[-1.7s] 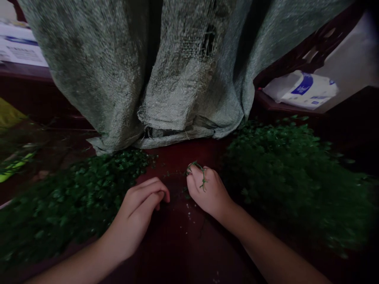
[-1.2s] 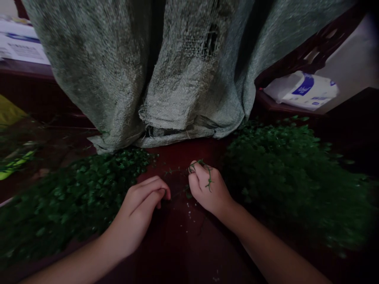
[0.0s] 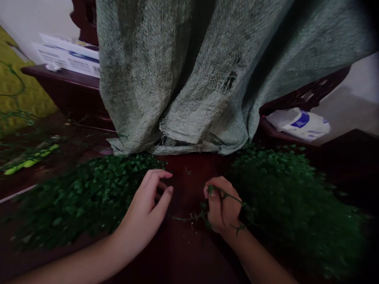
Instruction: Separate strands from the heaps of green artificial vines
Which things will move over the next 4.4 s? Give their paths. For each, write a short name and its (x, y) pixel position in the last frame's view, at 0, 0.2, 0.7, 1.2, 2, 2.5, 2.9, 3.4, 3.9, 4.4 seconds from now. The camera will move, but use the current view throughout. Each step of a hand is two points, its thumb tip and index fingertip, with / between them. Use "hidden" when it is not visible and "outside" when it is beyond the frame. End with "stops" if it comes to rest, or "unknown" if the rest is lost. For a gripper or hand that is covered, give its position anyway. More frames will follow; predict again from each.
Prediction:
thin green artificial vine stem: (210, 197) (211, 195) (199, 197) (185, 190) (175, 192) (176, 194) (176, 193) (176, 195) (174, 192) (176, 195)
left hand: (170, 185)/(173, 178) (172, 187)/(177, 188) (190, 224)/(201, 206) (184, 199)/(180, 208) (177, 196)/(179, 200) (180, 197)/(180, 205) (180, 196)/(182, 205) (180, 195)/(181, 207) (179, 190)/(181, 202) (178, 195)/(180, 206)
right hand: (210, 190)/(204, 190) (211, 188)/(206, 183) (202, 189)/(195, 184) (204, 174)/(191, 174) (185, 198)/(176, 189) (186, 198)/(178, 193) (185, 190)/(187, 204) (186, 189)/(191, 213) (185, 198)/(178, 195) (187, 193)/(186, 205)

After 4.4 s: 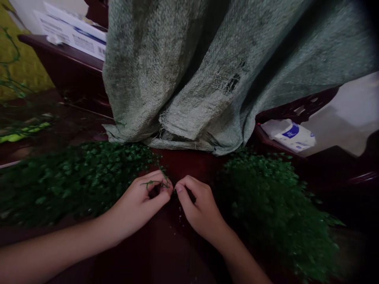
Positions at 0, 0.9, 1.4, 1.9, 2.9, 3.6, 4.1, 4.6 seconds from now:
thin green artificial vine stem: (168, 186) (170, 196) (167, 188) (167, 188) (167, 185) (168, 181) (176, 190) (174, 189)
left hand: (170, 186)/(171, 197) (168, 196)/(162, 210) (175, 190)/(174, 199) (175, 189)/(174, 199) (176, 187)/(175, 198) (173, 186)/(171, 190) (174, 182)/(175, 189) (177, 192)/(175, 191)
right hand: (179, 186)/(177, 197) (177, 207)/(185, 212) (184, 183)/(182, 193) (183, 182)/(180, 185) (187, 176)/(185, 177) (170, 201)/(157, 199) (177, 183)/(178, 196) (176, 184)/(176, 198)

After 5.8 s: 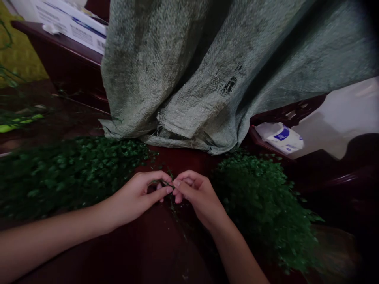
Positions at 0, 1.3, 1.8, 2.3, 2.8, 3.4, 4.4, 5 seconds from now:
left hand: (174, 189)/(174, 190) (173, 181)/(168, 186) (172, 182)/(170, 187) (172, 185)/(166, 194) (168, 199)/(166, 205) (163, 204)/(160, 210) (165, 191)/(170, 203) (162, 192)/(170, 202)
right hand: (173, 181)/(175, 183) (172, 189)/(168, 182) (174, 181)/(172, 187) (171, 192)/(170, 191) (175, 200)/(176, 203) (183, 199)/(185, 203) (181, 183)/(176, 179) (181, 178)/(179, 172)

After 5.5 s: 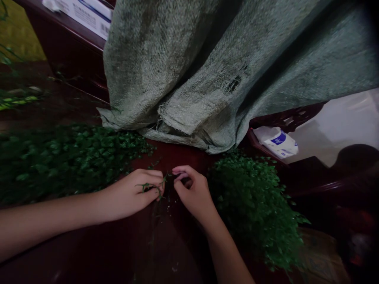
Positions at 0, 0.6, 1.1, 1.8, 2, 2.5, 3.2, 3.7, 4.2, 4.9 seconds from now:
thin green artificial vine stem: (161, 188) (162, 181) (159, 190) (164, 186) (173, 192) (184, 185) (191, 188) (191, 185) (182, 185) (160, 186)
left hand: (159, 188)/(157, 203) (169, 178)/(167, 186) (167, 166)/(166, 185) (166, 169)/(168, 169) (164, 166)/(168, 165) (158, 159)/(167, 176) (156, 158)/(164, 190) (164, 193)/(167, 195) (165, 183)/(171, 182) (163, 183)/(162, 194)
right hand: (177, 181)/(172, 172) (186, 168)/(182, 167) (168, 182)/(165, 179) (178, 176)/(179, 175) (179, 179)/(179, 177) (185, 172)/(186, 170) (194, 167)/(192, 160) (200, 166)/(198, 159) unknown

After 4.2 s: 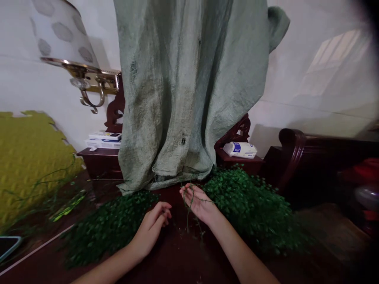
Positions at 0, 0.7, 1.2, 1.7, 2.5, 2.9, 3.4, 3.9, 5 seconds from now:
thin green artificial vine stem: (176, 207) (161, 208) (53, 156) (50, 196) hidden hidden hidden hidden hidden
left hand: (168, 212)/(173, 210) (161, 205)/(164, 213) (44, 164)/(42, 161) (57, 184)/(52, 194) (129, 221)/(139, 218) (155, 227)/(170, 224) (156, 218)/(162, 221) (178, 224)/(190, 218) (187, 200)/(192, 206)

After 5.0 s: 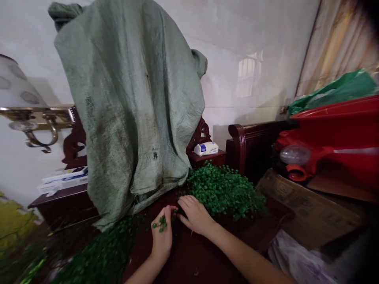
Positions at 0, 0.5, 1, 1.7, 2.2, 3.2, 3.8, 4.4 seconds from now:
leafy green artificial vine strand: (172, 215) (185, 227) (185, 226) (192, 227) (186, 224) (180, 229) (175, 238) (179, 217)
left hand: (169, 207)/(176, 211) (188, 227)/(194, 228) unknown
right hand: (179, 215)/(177, 206) (186, 204)/(183, 200) (183, 209)/(182, 208) (181, 209)/(183, 207) (186, 206)/(183, 204) (179, 216)/(177, 202) (171, 226)/(166, 216) (182, 210)/(178, 207)

